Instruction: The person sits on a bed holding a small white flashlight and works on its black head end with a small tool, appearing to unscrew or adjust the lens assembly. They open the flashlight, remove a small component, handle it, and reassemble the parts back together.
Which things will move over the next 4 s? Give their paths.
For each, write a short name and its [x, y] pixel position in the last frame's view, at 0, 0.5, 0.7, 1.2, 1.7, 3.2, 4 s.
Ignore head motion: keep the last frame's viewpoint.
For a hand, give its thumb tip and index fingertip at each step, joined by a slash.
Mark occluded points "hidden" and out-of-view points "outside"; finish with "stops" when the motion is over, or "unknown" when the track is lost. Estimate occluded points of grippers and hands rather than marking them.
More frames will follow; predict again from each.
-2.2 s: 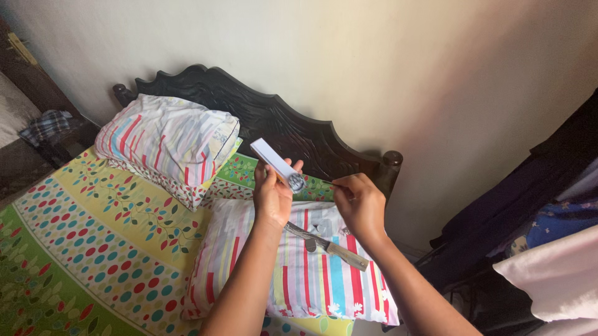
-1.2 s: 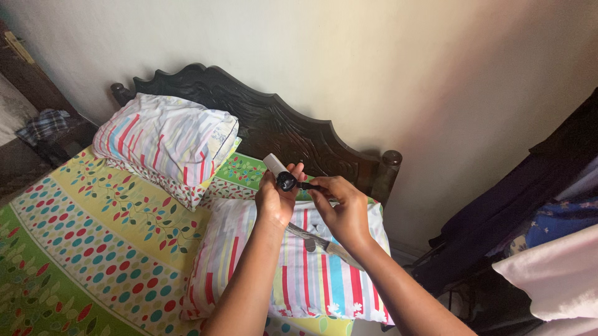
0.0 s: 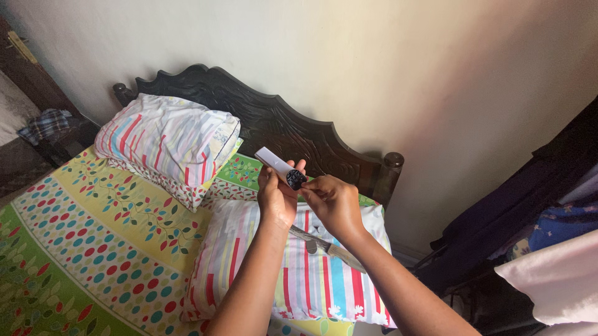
left hand: [267, 167]/[272, 159] [266, 167]/[268, 157] [267, 167]/[267, 157] [266, 166]/[266, 156] [266, 166]/[265, 153] [266, 162]/[271, 146] [269, 162]/[268, 146]

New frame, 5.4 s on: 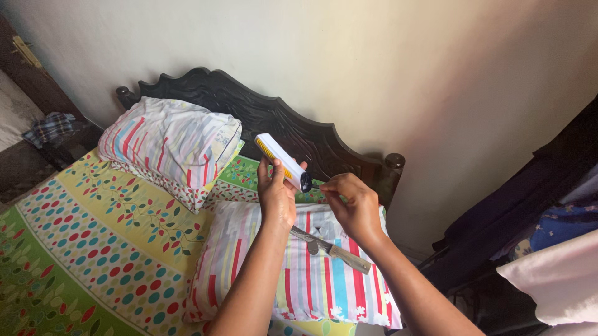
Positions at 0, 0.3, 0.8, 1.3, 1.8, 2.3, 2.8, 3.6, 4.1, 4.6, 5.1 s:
white and yellow flashlight: [283, 162] [286, 162] [283, 158] [292, 156] [311, 166] [281, 165] [278, 165] [279, 164] [285, 164] stops
small flat black tool: [318, 189] [317, 189] [321, 187] [333, 184] [326, 193] [332, 188] [319, 182] [307, 192] [307, 195] [317, 185] [317, 189]
left hand: [276, 160]/[270, 151] [280, 162]/[276, 151] [275, 159]/[274, 144] [297, 165]/[273, 143] [313, 176]/[303, 157] [271, 166]/[279, 152] [265, 165]/[279, 154] [264, 163]/[282, 152] [271, 163]/[284, 152] stops
right hand: [327, 193]/[324, 187] [325, 196]/[324, 188] [331, 193]/[330, 190] [338, 188]/[337, 184] [333, 194]/[331, 192] [340, 190]/[337, 188] [328, 189]/[328, 181] [317, 201]/[314, 192] [312, 200]/[307, 192] [325, 190]/[324, 183] [322, 195]/[322, 189]

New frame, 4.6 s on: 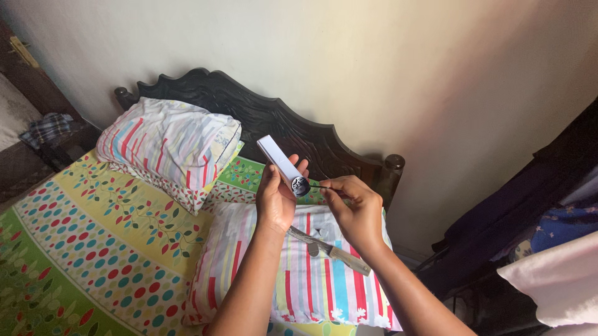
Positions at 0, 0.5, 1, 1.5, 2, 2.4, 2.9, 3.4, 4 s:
white and yellow flashlight: [283, 165] [285, 164] [285, 163] [284, 164] [293, 162] [298, 163] [294, 162] [295, 162] [278, 164]
left hand: [271, 166]/[279, 155] [273, 165]/[280, 151] [274, 163]/[279, 150] [277, 164]/[277, 150] [291, 164]/[293, 150] [294, 165]/[297, 149] [291, 163]/[295, 151] [293, 166]/[294, 150] [268, 166]/[274, 152]
right hand: [325, 192]/[325, 185] [323, 197]/[322, 191] [331, 194]/[331, 189] stops

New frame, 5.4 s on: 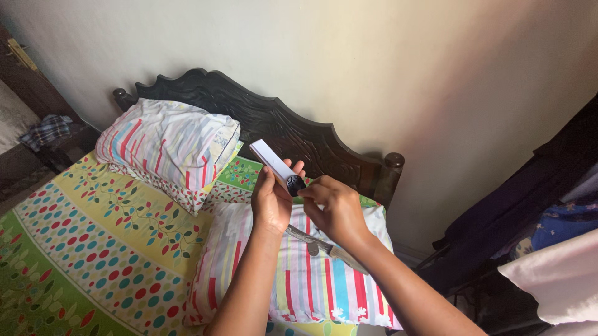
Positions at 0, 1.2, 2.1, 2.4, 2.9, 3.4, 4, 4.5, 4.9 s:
white and yellow flashlight: [278, 167] [290, 161] [305, 172] [306, 182] [280, 191] [281, 198] [290, 202] [304, 223] [303, 235]
small flat black tool: [300, 193] [324, 208] [315, 216] [315, 221] [325, 221] hidden hidden hidden hidden
left hand: [265, 168]/[278, 159] [289, 167]/[287, 147] [311, 182]/[300, 163] [311, 189]/[301, 172] [270, 190]/[277, 177] [270, 197]/[278, 182] [268, 200]/[286, 182] [258, 202]/[290, 208] [308, 227]/[314, 225]
right hand: [307, 201]/[301, 192] [333, 207]/[327, 202] [319, 218]/[327, 191] [315, 222]/[330, 189] [333, 221]/[331, 213] [324, 215]/[315, 214] [330, 210]/[325, 214] [341, 204]/[339, 210] [333, 209]/[331, 210]

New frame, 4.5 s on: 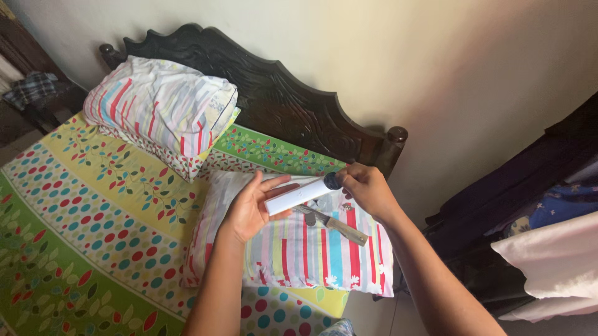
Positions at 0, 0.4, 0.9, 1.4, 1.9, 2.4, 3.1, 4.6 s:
white and yellow flashlight: [303, 193] [300, 205] [306, 199] [292, 200] [283, 215] [286, 216] [299, 217] [295, 217]
small white circuit board: [347, 206] [347, 206] [347, 206] [347, 206] [347, 206] [347, 206] [349, 210] [363, 180]
left hand: [256, 170]/[289, 177] [306, 197]/[312, 195] [309, 192]/[314, 189] [294, 191]/[298, 186] [284, 208]/[288, 204] [287, 209]/[290, 205] [300, 210]/[304, 207] [295, 210]/[299, 207]
right hand: [341, 175]/[338, 181] [332, 180]/[330, 181] [337, 177]/[330, 176] [332, 207]/[329, 198] [295, 223]/[293, 219] [303, 222]/[301, 214] [354, 214]/[356, 218] [367, 192]/[370, 186]

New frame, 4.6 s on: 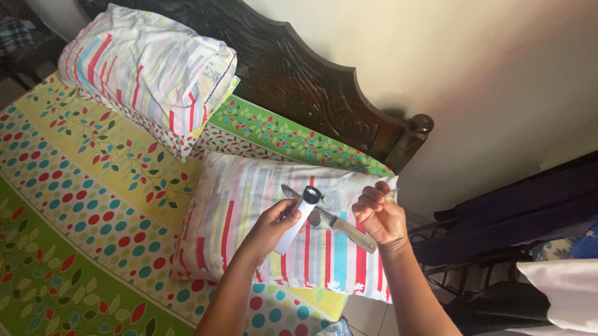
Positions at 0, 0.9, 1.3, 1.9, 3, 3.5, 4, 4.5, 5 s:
white and yellow flashlight: [298, 218] [302, 212] [292, 209] [292, 213] [261, 205] [269, 193] [298, 194] [285, 203] [285, 213]
small flat black tool: hidden hidden hidden hidden hidden [321, 186] [329, 207] [339, 213] hidden
small white circuit board: [386, 194] [439, 226] [353, 186] [319, 204] [284, 197] [293, 192] [324, 196] [335, 199] [346, 206]
left hand: [299, 212]/[303, 206] [300, 203]/[307, 198] [309, 195]/[306, 195] [308, 200]/[305, 201] [282, 202]/[274, 202] [290, 195]/[281, 196] [319, 196]/[310, 196] [303, 197]/[299, 197] [298, 207]/[278, 204]
right hand: [385, 200]/[389, 193] [432, 219]/[433, 214] [352, 184]/[356, 180] [332, 208]/[326, 201] [295, 211]/[294, 200] [326, 191]/[325, 185] [337, 196]/[329, 198] [346, 199]/[340, 203] [359, 208]/[354, 211]

